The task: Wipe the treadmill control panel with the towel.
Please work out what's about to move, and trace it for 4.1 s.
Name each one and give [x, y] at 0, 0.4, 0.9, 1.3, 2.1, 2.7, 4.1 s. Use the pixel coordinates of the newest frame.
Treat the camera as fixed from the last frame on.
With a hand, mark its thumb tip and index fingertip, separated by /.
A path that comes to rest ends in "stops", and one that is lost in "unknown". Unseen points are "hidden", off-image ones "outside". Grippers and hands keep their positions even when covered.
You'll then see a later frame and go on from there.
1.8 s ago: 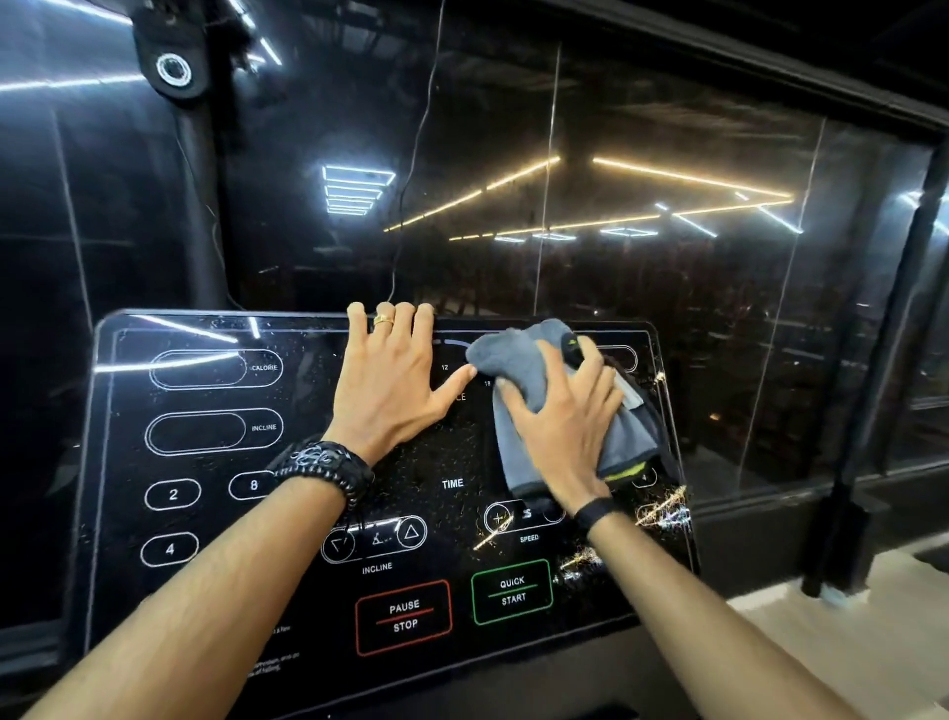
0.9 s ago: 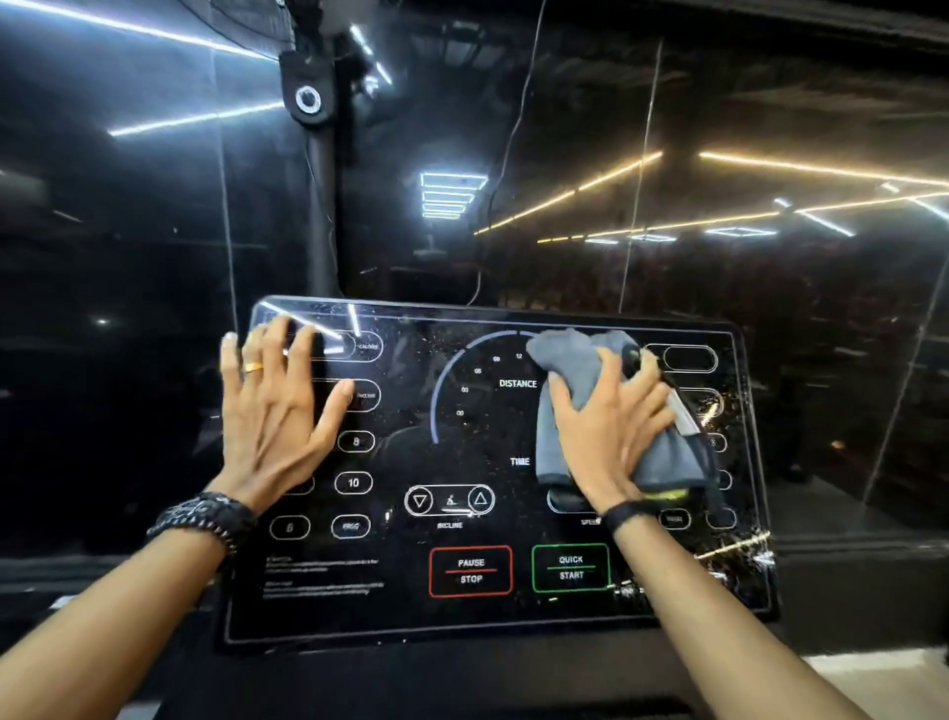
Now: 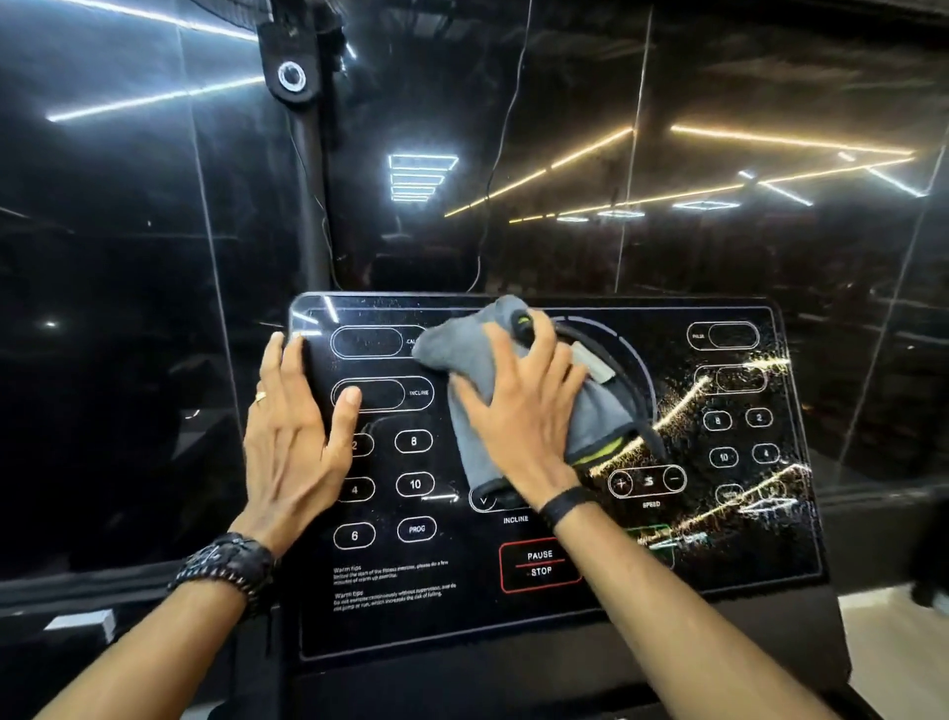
gray microfiber towel: [522, 398] [566, 360] [567, 395] [469, 441] [363, 429] [410, 591] [614, 581]
left hand: [349, 387]/[293, 336] [348, 387]/[294, 341] [342, 386]/[294, 342] [333, 383]/[292, 338] [265, 401]/[232, 347] [370, 402]/[348, 352] [417, 427]/[392, 359]
right hand: [468, 383]/[499, 343] [492, 334]/[533, 302] [505, 374]/[536, 338] [413, 448]/[427, 391] [280, 448]/[285, 388] [356, 660]/[321, 586] [551, 567]/[570, 514]

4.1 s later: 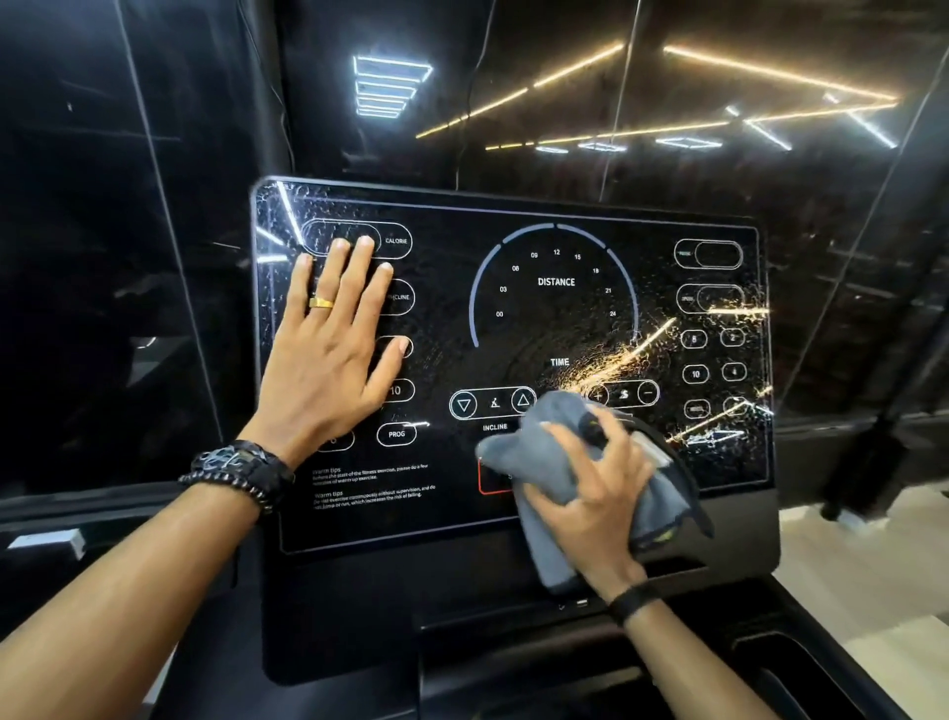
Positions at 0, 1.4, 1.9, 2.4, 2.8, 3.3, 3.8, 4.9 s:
gray microfiber towel: [586, 482] [690, 418] [708, 387] [733, 368] [733, 443] [729, 461] [733, 273] [660, 439]
left hand: [397, 333]/[370, 259] [447, 344]/[433, 270] stops
right hand: [526, 472]/[548, 423] [643, 380]/[689, 363] [666, 352]/[711, 345] [710, 313]/[750, 322] [690, 400]/[733, 386] [685, 412]/[728, 397] [692, 232]/[739, 218] [604, 419]/[632, 377]

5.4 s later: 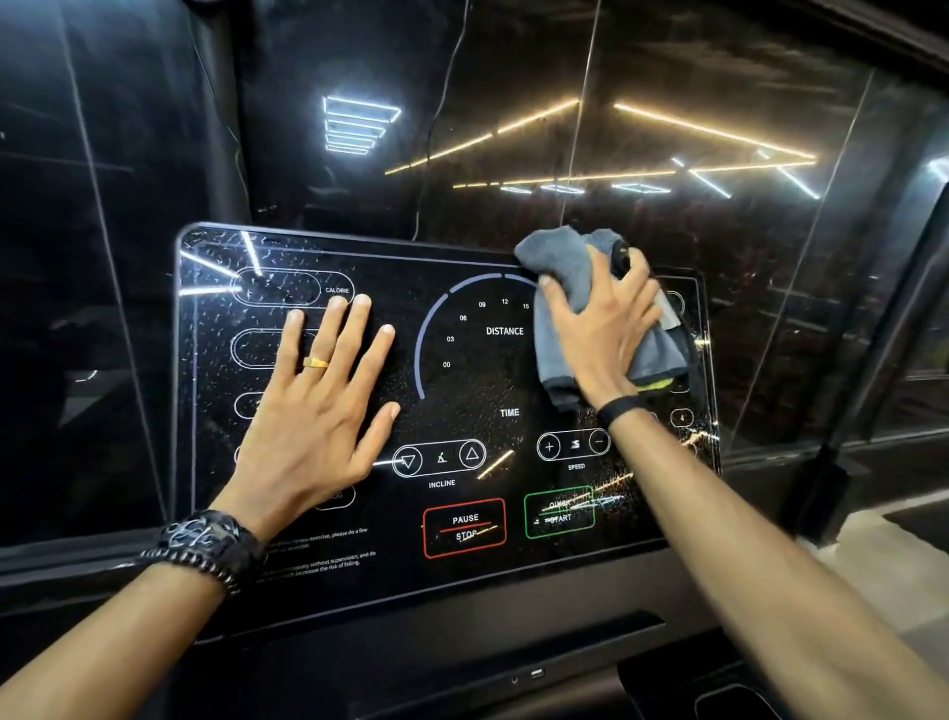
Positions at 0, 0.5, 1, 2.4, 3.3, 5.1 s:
gray microfiber towel: [602, 315] [533, 347] [337, 326] [310, 633] [455, 594] hidden
left hand: [390, 401]/[375, 322] [379, 392]/[358, 314] [138, 373]/[97, 291] [293, 465]/[282, 402] [388, 498]/[383, 426] [478, 517]/[465, 447]
right hand: [545, 280]/[586, 254] [464, 338]/[491, 294] [257, 325]/[282, 261] outside/[188, 697] [413, 644]/[377, 603] unknown

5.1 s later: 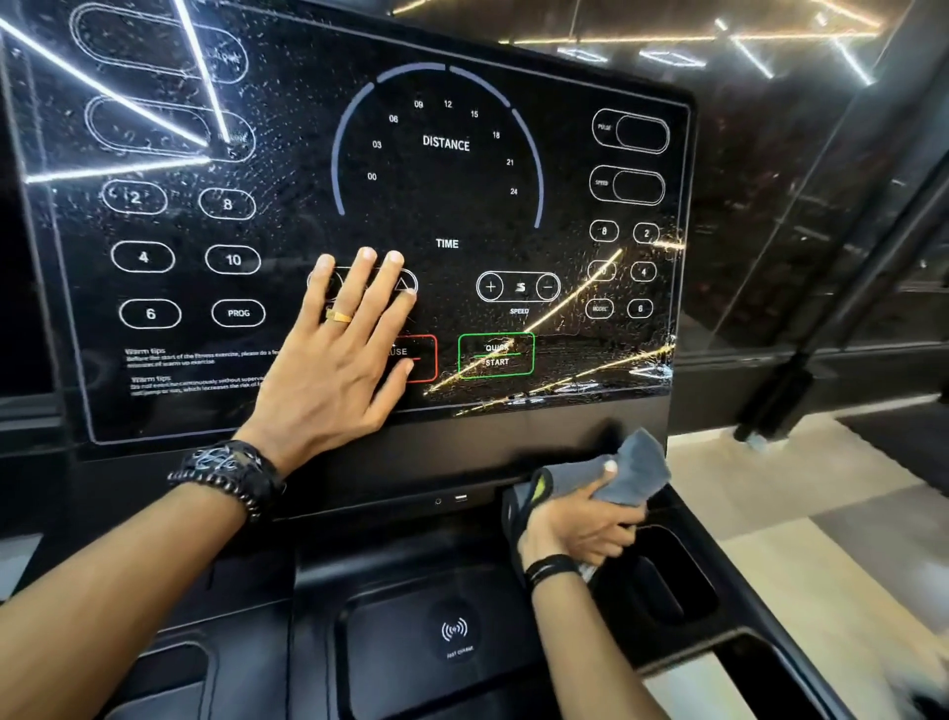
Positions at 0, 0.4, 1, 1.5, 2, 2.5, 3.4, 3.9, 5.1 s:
gray microfiber towel: hidden [627, 471] [572, 488] [478, 490] [496, 486] [508, 486] [271, 525] [357, 335] [257, 222]
left hand: [406, 350]/[395, 277] [407, 352]/[398, 277] [406, 352]/[397, 277] [405, 352]/[396, 279] [404, 351]/[397, 279] [402, 353]/[393, 280] [202, 387]/[184, 306] [111, 381]/[77, 291] [22, 339]/outside

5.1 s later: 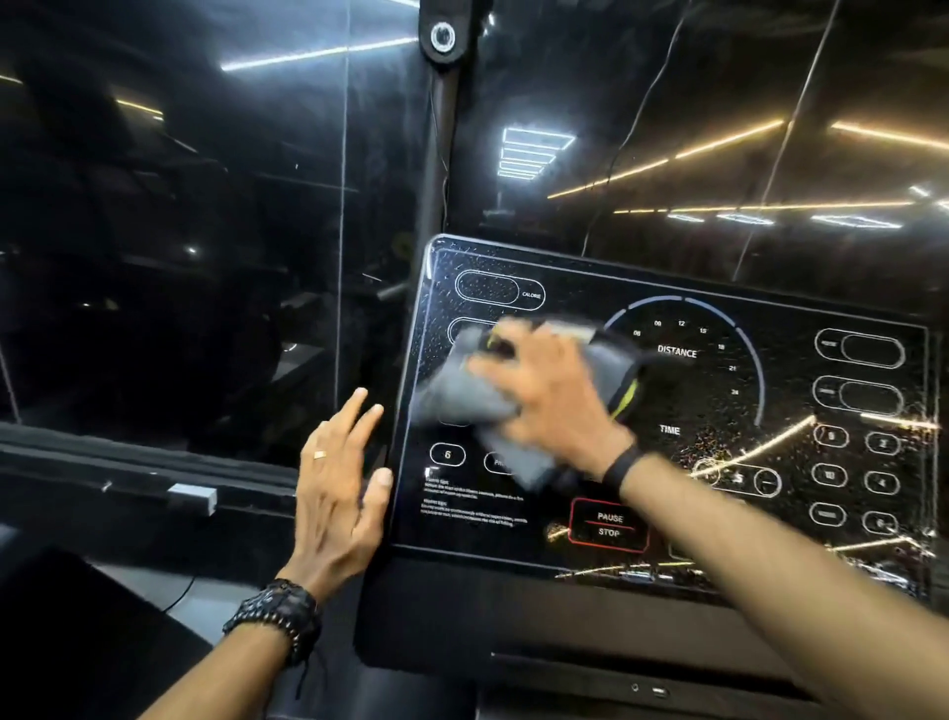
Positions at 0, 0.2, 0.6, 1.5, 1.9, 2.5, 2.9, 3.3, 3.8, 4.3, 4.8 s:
gray microfiber towel: [526, 398] [546, 280] [478, 504] [742, 560] [896, 350] [894, 559] [876, 644] outside outside outside outside
left hand: [384, 464]/[377, 404] [350, 422]/[330, 366] [442, 352]/[423, 291] [581, 413]/[574, 352] [579, 413]/[572, 351] [580, 414]/[573, 351] [576, 432]/[570, 372] [546, 631]/[548, 575] outside outside outside
right hand: [484, 409]/[476, 359] [479, 261]/[510, 230] [405, 537]/[388, 481] [700, 551]/[686, 500] [817, 319]/[871, 305] [848, 507]/[887, 513] [839, 605]/[893, 586] [846, 717]/outside outside outside outside

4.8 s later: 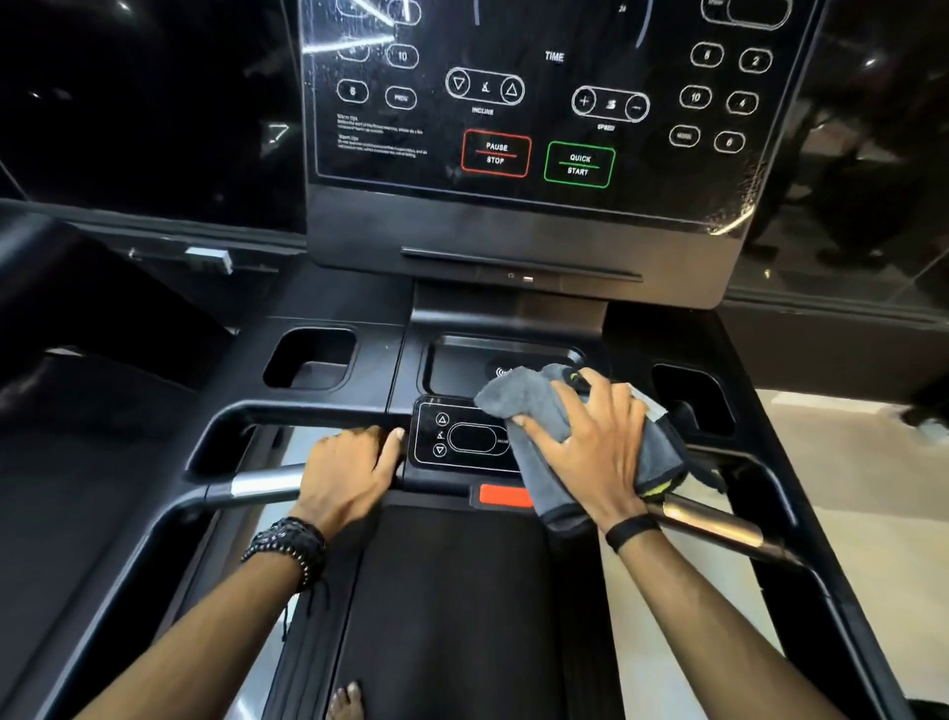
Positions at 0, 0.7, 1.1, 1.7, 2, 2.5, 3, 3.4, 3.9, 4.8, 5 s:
gray microfiber towel: [581, 442] [432, 420] [547, 429] [467, 420] [482, 422] [569, 464] outside outside hidden hidden hidden
left hand: [399, 430]/[376, 459] [396, 455]/[364, 484] [389, 439]/[372, 473] [389, 445]/[372, 480] [388, 441]/[375, 470] [320, 509]/[304, 463] outside unknown
right hand: [525, 412]/[560, 386] [372, 390]/[417, 384] [492, 394]/[536, 386] [412, 383]/[457, 379] [432, 390]/[478, 376] [504, 429]/[541, 406] outside unknown

